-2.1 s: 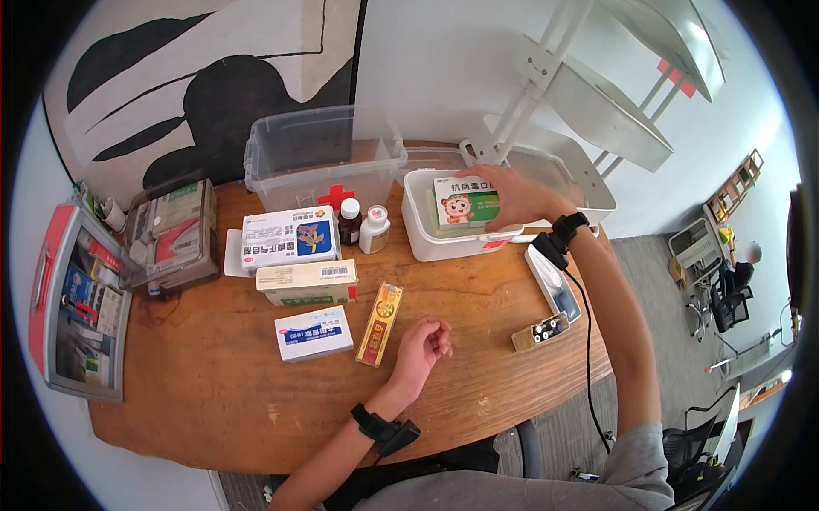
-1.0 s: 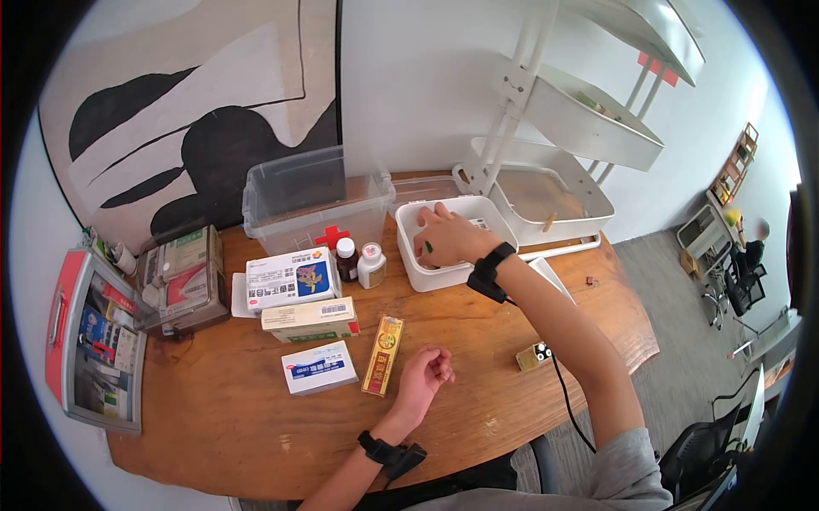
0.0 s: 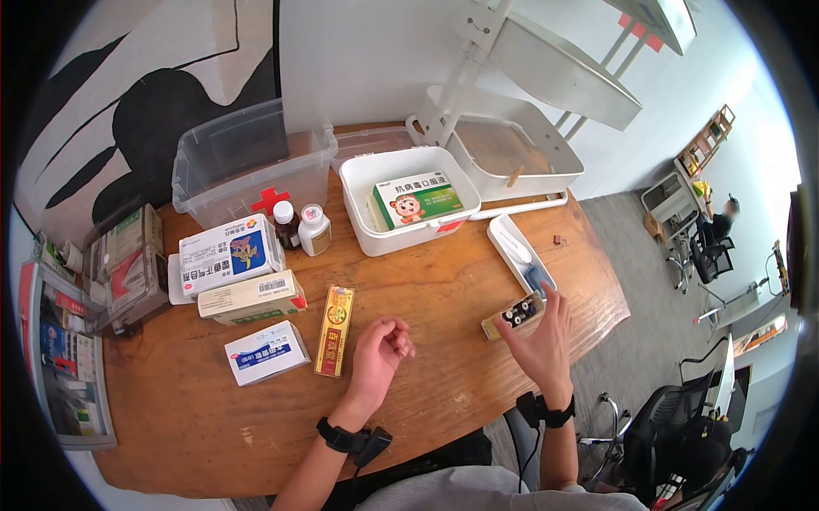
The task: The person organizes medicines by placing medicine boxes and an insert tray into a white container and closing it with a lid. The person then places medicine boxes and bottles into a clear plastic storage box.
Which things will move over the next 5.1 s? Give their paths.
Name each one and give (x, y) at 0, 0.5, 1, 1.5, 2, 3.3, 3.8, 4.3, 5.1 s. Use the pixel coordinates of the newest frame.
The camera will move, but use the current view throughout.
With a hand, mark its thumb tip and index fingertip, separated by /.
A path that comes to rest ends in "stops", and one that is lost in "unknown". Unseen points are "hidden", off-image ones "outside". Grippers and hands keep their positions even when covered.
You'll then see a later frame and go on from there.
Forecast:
open yellow box of vials: (512, 317) (510, 322) (483, 332) (418, 344) (404, 347) (364, 357) (373, 353) (367, 349) (367, 345)
left hand: (390, 321)/(400, 328) (389, 320)/(399, 327) (388, 321)/(402, 326) (388, 320)/(404, 326) (369, 319)/(384, 321) (354, 312)/(387, 291) (365, 311)/(397, 293) (362, 311)/(391, 294) (359, 311)/(391, 300)
right hand: (504, 322)/(548, 282) (497, 326)/(538, 281) (468, 347)/(494, 290) (429, 383)/(420, 331) (436, 326)/(441, 309) (415, 336)/(409, 317) (415, 347)/(413, 330) (411, 350)/(413, 340) (406, 364)/(414, 353)

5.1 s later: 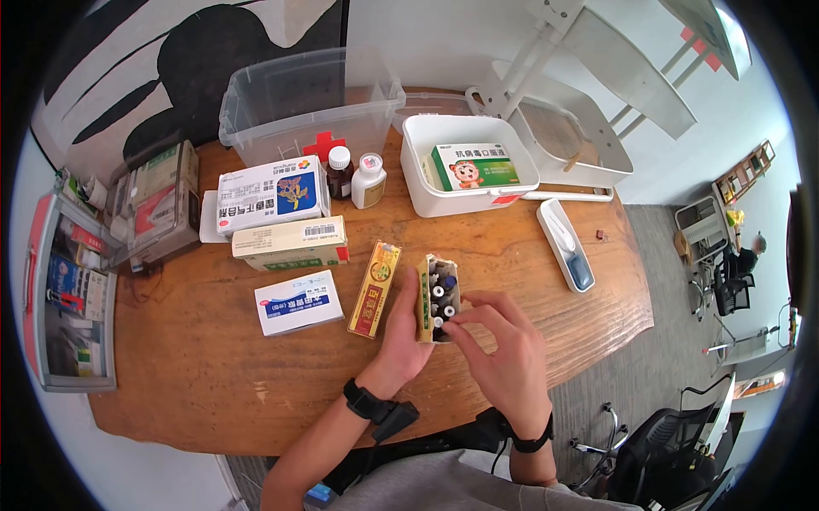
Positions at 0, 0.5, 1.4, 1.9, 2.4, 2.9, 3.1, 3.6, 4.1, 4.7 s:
open yellow box of vials: (438, 300) (446, 297) (492, 213) (433, 151) (429, 153) (437, 153) (434, 152) (431, 155) stops
left hand: (405, 272)/(439, 265) (419, 279)/(444, 263) (414, 274)/(440, 248) (428, 278)/(451, 257) (425, 278)/(452, 257) (419, 277)/(448, 259) (419, 277)/(447, 260) (416, 276)/(447, 266) (416, 274)/(446, 275) (414, 275)/(444, 277)
right hand: (452, 332)/(463, 321) (433, 302)/(465, 257) (495, 191)/(512, 171) (420, 138)/(437, 118) (417, 142)/(432, 126) (434, 172)/(434, 121) (439, 187)/(426, 128) (439, 187)/(420, 127) (440, 188)/(421, 134) (436, 190)/(419, 139)

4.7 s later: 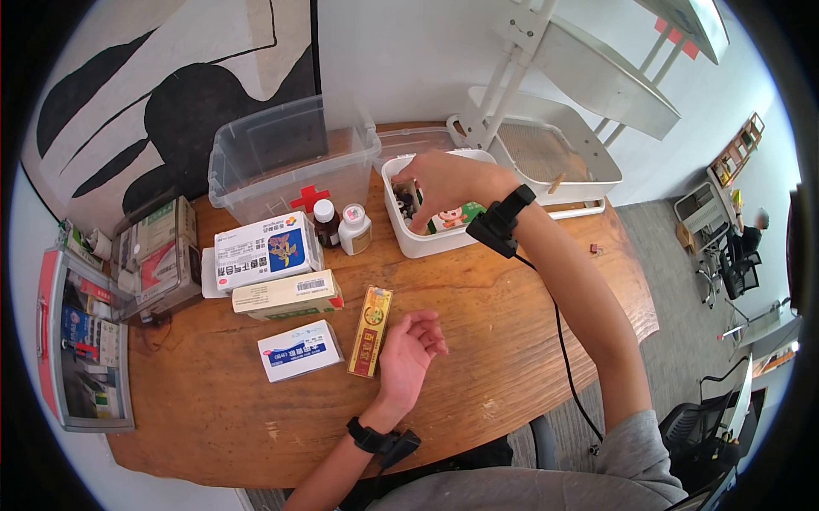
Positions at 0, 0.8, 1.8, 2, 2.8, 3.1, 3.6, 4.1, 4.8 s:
white insert tray with blue item: hidden hidden (555, 263) (554, 262) (443, 182) (433, 186) (431, 182) (445, 181) (445, 181)
clear lid with red handle: (415, 139) (415, 139) (415, 139) (415, 139) (415, 139) (415, 139) (415, 139) (421, 142) (424, 117)
right hand: (419, 232)/(400, 182) (415, 230)/(402, 188) (550, 273)/(568, 250) (548, 277)/(569, 250) (480, 206)/(459, 158) (465, 212)/(440, 164) (463, 202)/(439, 163) (420, 129)/(413, 125) (428, 74)/(411, 75)

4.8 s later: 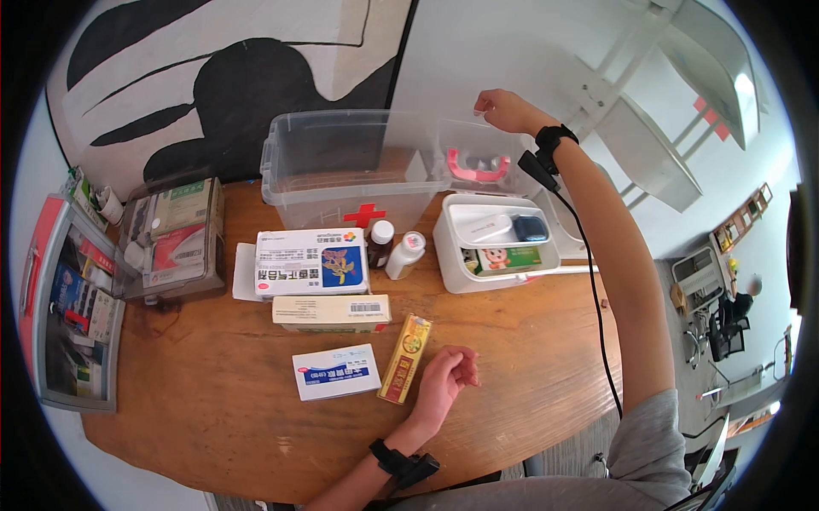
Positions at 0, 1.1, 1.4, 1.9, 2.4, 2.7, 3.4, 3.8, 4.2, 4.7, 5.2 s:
clear lid with red handle: (481, 156) (518, 226) (514, 225) (518, 210) (490, 159) (485, 158) (481, 154) stops
white container with red latch: (495, 254) (495, 254) (495, 257) (498, 241) (479, 191) (476, 189) (468, 186) (474, 182) stops
left hand: (456, 356)/(471, 356) (458, 357)/(471, 354) (458, 360)/(468, 356) (463, 360)/(471, 353) (466, 361)/(475, 355) (513, 392)/(532, 383) (224, 173)/(238, 154) (206, 175)/(227, 132) (239, 181)/(249, 145) (229, 168)/(243, 140) (216, 176)/(228, 160)
right hand: (494, 116)/(476, 112) (502, 275)/(529, 223) (478, 285)/(515, 226) (474, 268)/(510, 211) (452, 207)/(483, 155) (451, 202)/(480, 151) (459, 205)/(479, 150) (484, 181)/(485, 141) (375, 259)/(369, 212) (357, 287)/(350, 221) (349, 285)/(348, 223)

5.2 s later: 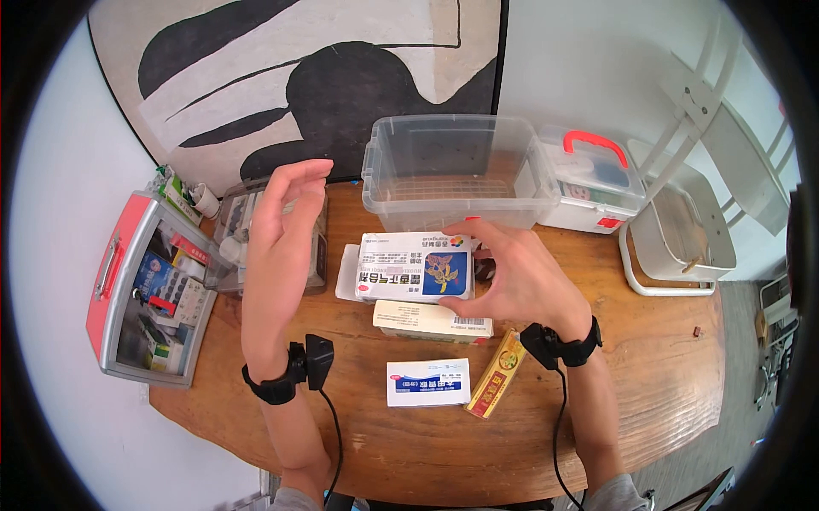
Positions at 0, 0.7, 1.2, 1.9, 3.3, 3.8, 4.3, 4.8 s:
large white medicine box with blue flower picture: (415, 266) (428, 237) (449, 223) (452, 208) (515, 166) (463, 167) (467, 186) (471, 181)
left hand: (316, 187)/(329, 169) (305, 208)/(312, 216) (355, 203)/(370, 221) (374, 204)/(372, 201) (390, 205)/(385, 183) (337, 198)/(336, 192) (355, 207)/(357, 201) (390, 223)/(375, 195)
right hand: (452, 300)/(456, 236) (473, 284)/(481, 205) (504, 273)/(516, 183) (497, 267)/(518, 184) (528, 219)/(559, 141) (483, 193)/(490, 146) (490, 200)/(486, 169) (500, 189)/(498, 172)

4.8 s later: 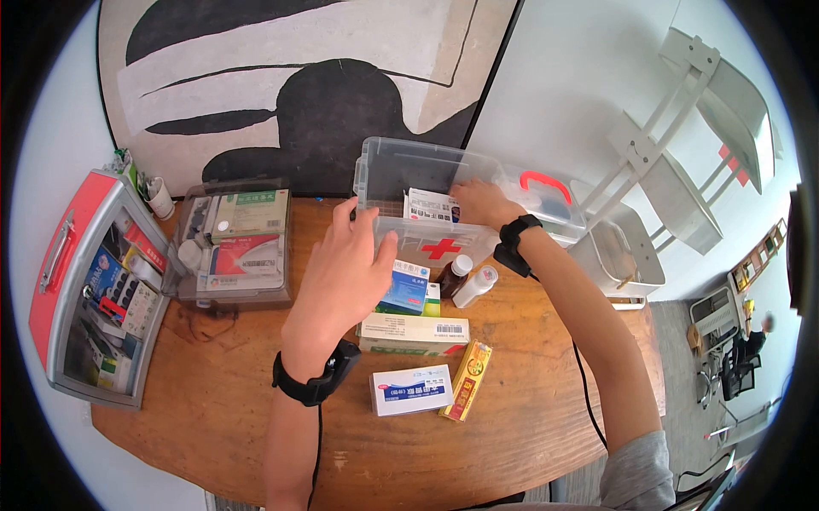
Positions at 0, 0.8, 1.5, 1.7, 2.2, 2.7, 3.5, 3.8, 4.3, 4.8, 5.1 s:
cream medicine box with green label and barcode: (413, 335) (413, 335) (416, 326) (475, 248) (441, 203) (428, 215) (425, 207) (425, 207) (443, 205) stops
blue medicine box with human figure: (406, 286) (406, 286) (406, 286) (406, 286) (406, 286) (406, 286) (406, 286) (406, 286) (406, 286) (389, 301) (403, 299)
left hand: (389, 237)/(367, 211) (370, 246)/(363, 210) (345, 262)/(366, 211) (341, 266)/(366, 212) (351, 264)/(367, 211) (342, 262)/(369, 213) (358, 262)/(369, 211) (356, 265)/(368, 212) (353, 261)/(369, 214) (350, 261)/(370, 215) (372, 244)/(359, 211)
right hand: (459, 217)/(457, 201) (447, 262)/(446, 246) (445, 348)/(441, 310) (499, 281)/(507, 241) (464, 189)/(459, 171) (436, 226)/(399, 217) (438, 228)/(401, 212) (432, 224)/(406, 211) (408, 293)/(408, 271) (398, 328)/(402, 286) (413, 328)/(418, 285)

